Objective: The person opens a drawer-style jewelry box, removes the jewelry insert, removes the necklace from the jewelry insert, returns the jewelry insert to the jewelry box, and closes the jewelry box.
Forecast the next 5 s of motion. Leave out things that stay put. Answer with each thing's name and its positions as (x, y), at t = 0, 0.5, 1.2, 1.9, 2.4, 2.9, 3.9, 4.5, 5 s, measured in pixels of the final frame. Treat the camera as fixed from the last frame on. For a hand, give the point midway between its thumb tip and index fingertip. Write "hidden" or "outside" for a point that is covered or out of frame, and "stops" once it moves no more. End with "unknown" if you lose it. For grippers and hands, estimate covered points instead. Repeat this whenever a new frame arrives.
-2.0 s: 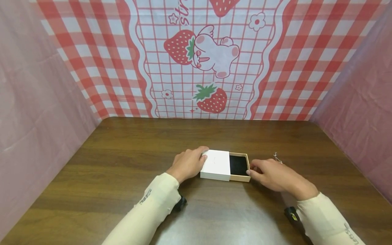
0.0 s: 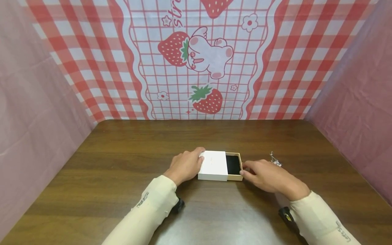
right hand: (244, 172) (244, 173) (242, 173) (242, 176) (242, 176) (238, 171) (234, 172) stops

